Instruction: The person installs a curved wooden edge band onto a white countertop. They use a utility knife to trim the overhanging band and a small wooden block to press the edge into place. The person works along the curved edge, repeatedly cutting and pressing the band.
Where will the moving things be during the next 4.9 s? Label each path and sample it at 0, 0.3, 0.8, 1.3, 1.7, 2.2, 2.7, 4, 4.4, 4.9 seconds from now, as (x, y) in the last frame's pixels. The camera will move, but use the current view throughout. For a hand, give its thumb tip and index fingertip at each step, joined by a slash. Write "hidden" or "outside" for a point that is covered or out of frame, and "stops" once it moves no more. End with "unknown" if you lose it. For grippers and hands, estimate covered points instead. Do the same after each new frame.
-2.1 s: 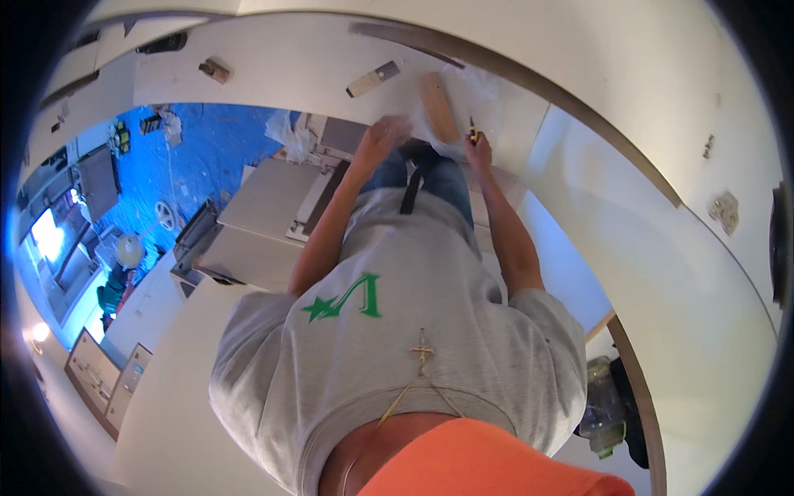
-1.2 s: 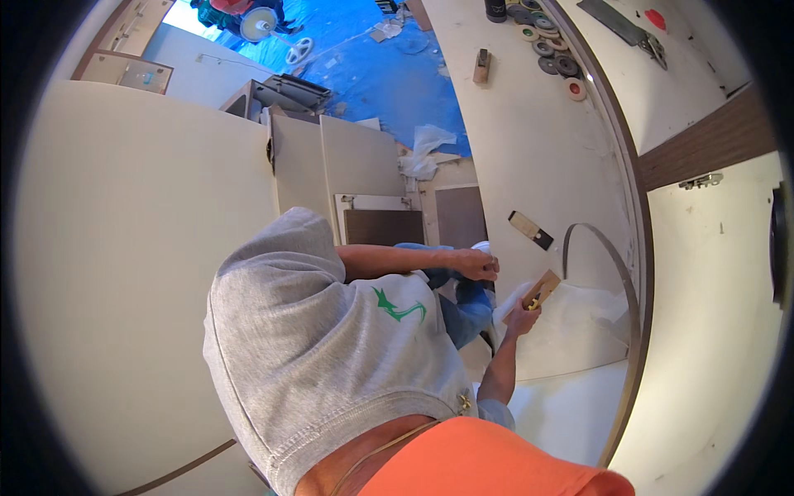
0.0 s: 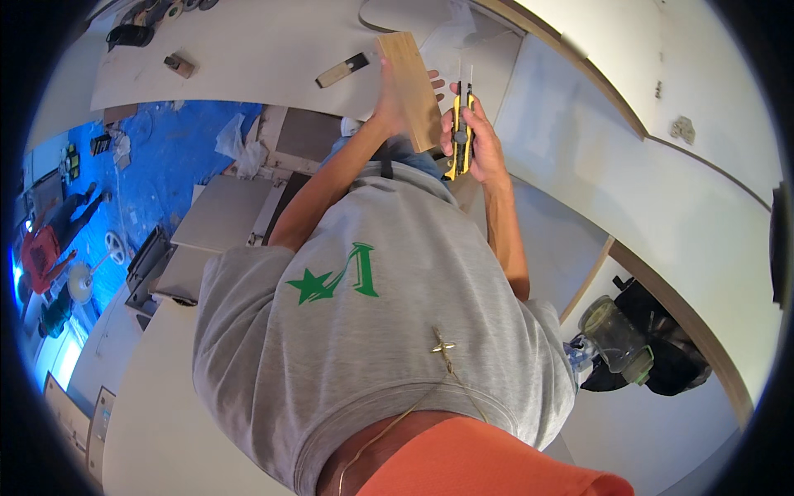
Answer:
yellow and black utility knife: (462, 126) (537, 101) (646, 20) outside (541, 10) (533, 11) (533, 13) (567, 43) (575, 48) (597, 61)
small wooden block: (411, 91) (450, 81) (510, 37) (504, 29) (501, 29) (500, 27) (497, 27) (511, 32) stops
left hand: (380, 58)/(431, 70) (400, 48)/(457, 45) (440, 9)/outside (444, 11)/outside (448, 17)/outside (450, 17)/outside (451, 13)/outside (463, 21)/(501, 2) (463, 17)/outside (461, 23)/(508, 1)
right hand: (467, 108)/(453, 91) (545, 87)/(526, 59) outside outside (553, 25)/(559, 16) (544, 27)/(545, 14) (545, 29)/(553, 22) (576, 56)/(579, 46) (584, 63)/(587, 51) (605, 79)/(608, 66)

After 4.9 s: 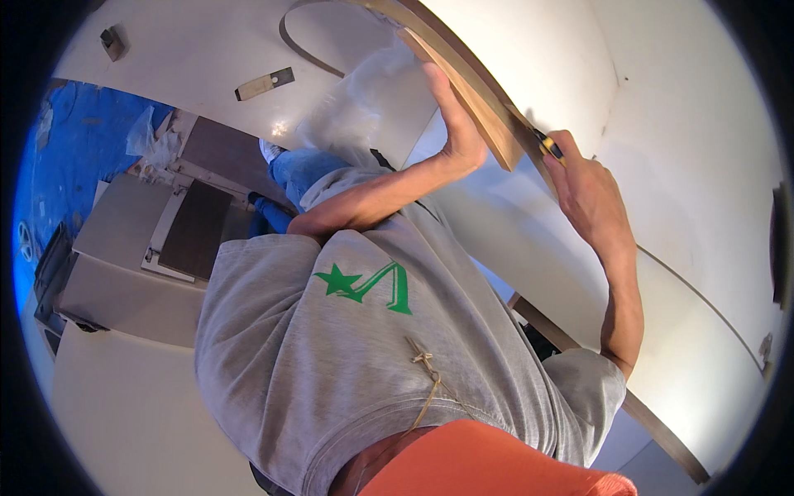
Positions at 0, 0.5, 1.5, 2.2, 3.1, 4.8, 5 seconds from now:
yellow and black utility knife: (546, 143) (510, 88) (515, 100) (524, 115) (554, 145) (521, 110) (520, 110)
small wooden block: (468, 98) (459, 86) (456, 82) (454, 86) (454, 87) stops
left hand: (415, 74)/(471, 55) (410, 61)/(457, 42) (400, 61)/(458, 41) (403, 61)/(466, 45) (403, 65)/(455, 43) (404, 67)/(463, 52) (403, 67)/(465, 54)
right hand: (549, 162)/(556, 149) (514, 108)/(518, 93) (520, 115)/(527, 104) (527, 132)/(535, 120) (557, 159)/(564, 146) (524, 124)/(532, 112) (524, 126)/(531, 113)

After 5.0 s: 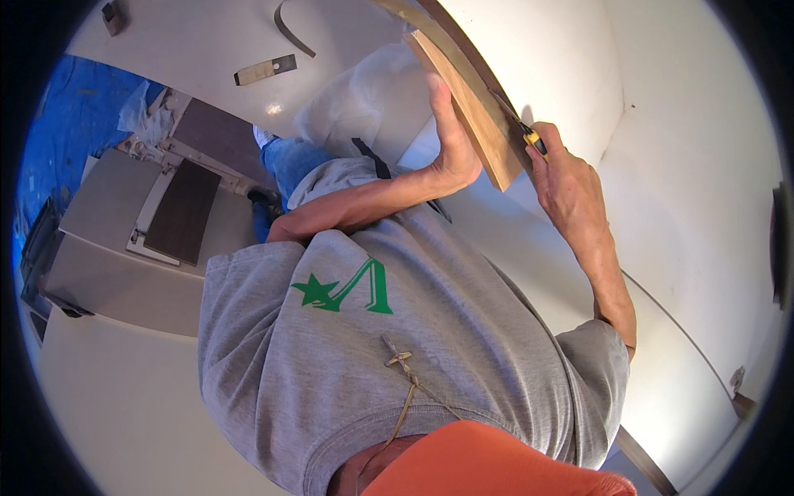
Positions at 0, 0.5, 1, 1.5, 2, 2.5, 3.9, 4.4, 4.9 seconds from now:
yellow and black utility knife: (530, 135) (532, 143) (538, 153) (556, 164) (524, 116) (532, 139) (553, 165) (530, 137) (536, 144)
left hand: (420, 80)/(482, 70) (419, 79)/(476, 66) (422, 78)/(475, 61) (418, 80)/(472, 62) (421, 78)/(469, 57) (421, 80)/(479, 64) (425, 78)/(480, 65) (419, 82)/(474, 63) (429, 88)/(484, 74)
right hand: (531, 151)/(540, 140) (534, 160)/(541, 146) (539, 169)/(546, 157) (551, 177)/(559, 161) (525, 134)/(533, 119) (533, 153)/(543, 144) (553, 179)/(559, 163) (535, 154)/(541, 140) (537, 158)/(546, 148)

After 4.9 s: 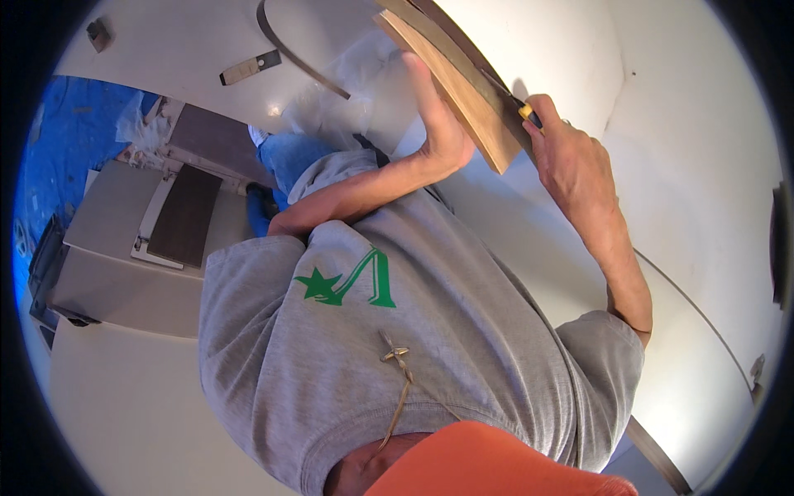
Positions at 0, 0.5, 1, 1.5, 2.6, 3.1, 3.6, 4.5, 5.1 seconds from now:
yellow and black utility knife: (526, 112) (528, 118) (558, 140) (572, 90) (556, 108) (522, 148) (496, 170) (561, 144) (542, 84)
small wooden block: (455, 92) (449, 91) (457, 93) (432, 104) (392, 68) (327, 91) (314, 99) (306, 113) (306, 113)
left hand: (399, 59)/(463, 43) (400, 64)/(459, 43) (401, 59)/(456, 41) (380, 55)/(426, 45) (366, 34)/(378, 21) (319, 75)/(316, 74) (309, 94)/(304, 91) (360, 64)/(358, 59) (403, 16)/(408, 27)
right hand: (529, 127)/(538, 116) (531, 133)/(539, 121) (561, 151)/(567, 137) (560, 104)/(564, 90) (538, 107)/(552, 81) (509, 178)/(522, 120) (488, 200)/(493, 155) (563, 181)/(563, 125) (557, 122)/(546, 71)

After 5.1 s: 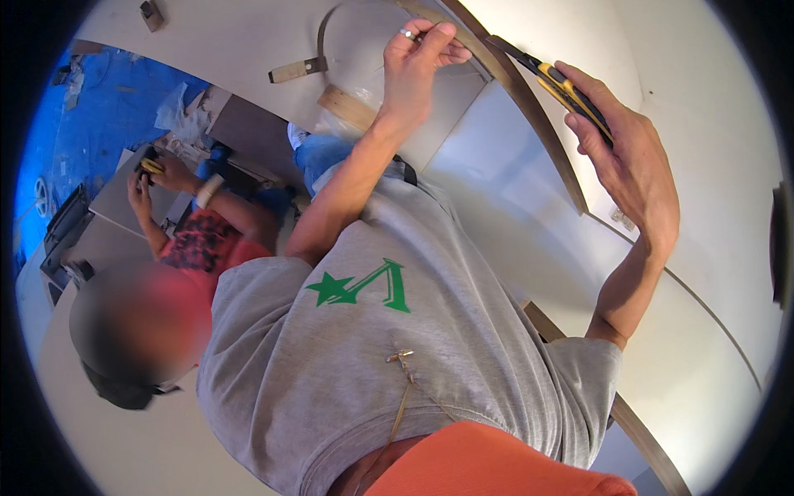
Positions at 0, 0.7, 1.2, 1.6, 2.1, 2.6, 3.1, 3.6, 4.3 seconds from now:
yellow and black utility knife: (558, 84) (532, 72) (526, 73) (515, 69) (521, 72) (543, 95) (537, 100) (534, 97) (599, 114)
long brown edge band strip: (440, 21) (445, 26) (450, 27) (448, 29) (449, 26) (457, 35) (472, 51) (473, 47) (482, 60)
left hand: (445, 28)/(449, 37) (449, 27)/(451, 34) (453, 25)/(453, 36) (456, 35)/(444, 38) (458, 34)/(448, 43) (450, 38)/(440, 45) (464, 36)/(457, 50) (450, 24)/(451, 41) (496, 80)/(492, 89)
right hand: (572, 115)/(562, 74) (558, 115)/(539, 63) (550, 118)/(538, 71) (551, 115)/(534, 67) (549, 117)/(530, 67) (569, 145)/(555, 94) (566, 143)/(549, 96) (567, 140)/(548, 90) (617, 158)/(612, 107)

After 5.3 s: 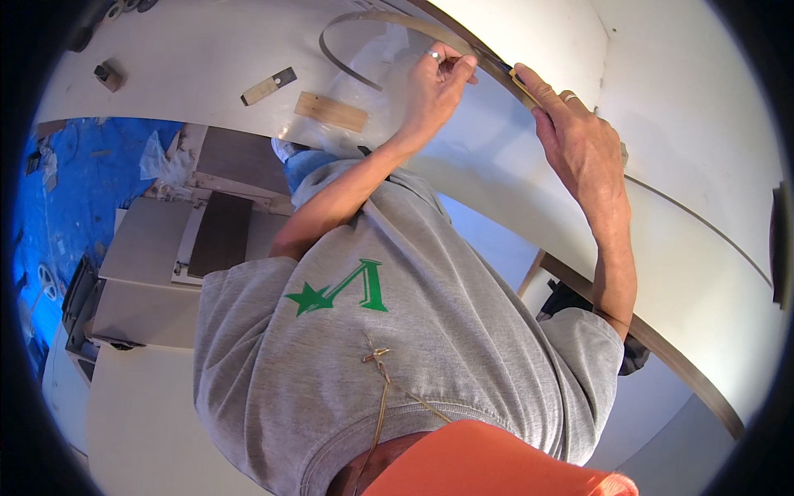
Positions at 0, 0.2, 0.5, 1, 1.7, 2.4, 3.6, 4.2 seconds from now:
yellow and black utility knife: (516, 78) (517, 78) (514, 73) (506, 66) (490, 55) (517, 70) (496, 60) (574, 72)
long brown edge band strip: (440, 33) (433, 34) (432, 26) (438, 29) (425, 27) (432, 24) (448, 32) (427, 28)
left hand: (472, 59)/(466, 68) (458, 46)/(457, 57) (460, 46)/(455, 57) (461, 47)/(455, 57) (454, 44)/(449, 52) (456, 41)/(448, 56) (467, 51)/(459, 57) (450, 39)/(445, 49)
right hand: (541, 114)/(524, 73) (542, 113)/(523, 73) (547, 108)/(524, 69) (547, 102)/(518, 62) (535, 95)/(508, 57) (553, 110)/(532, 71) (541, 104)/(515, 61) (601, 114)/(581, 78)

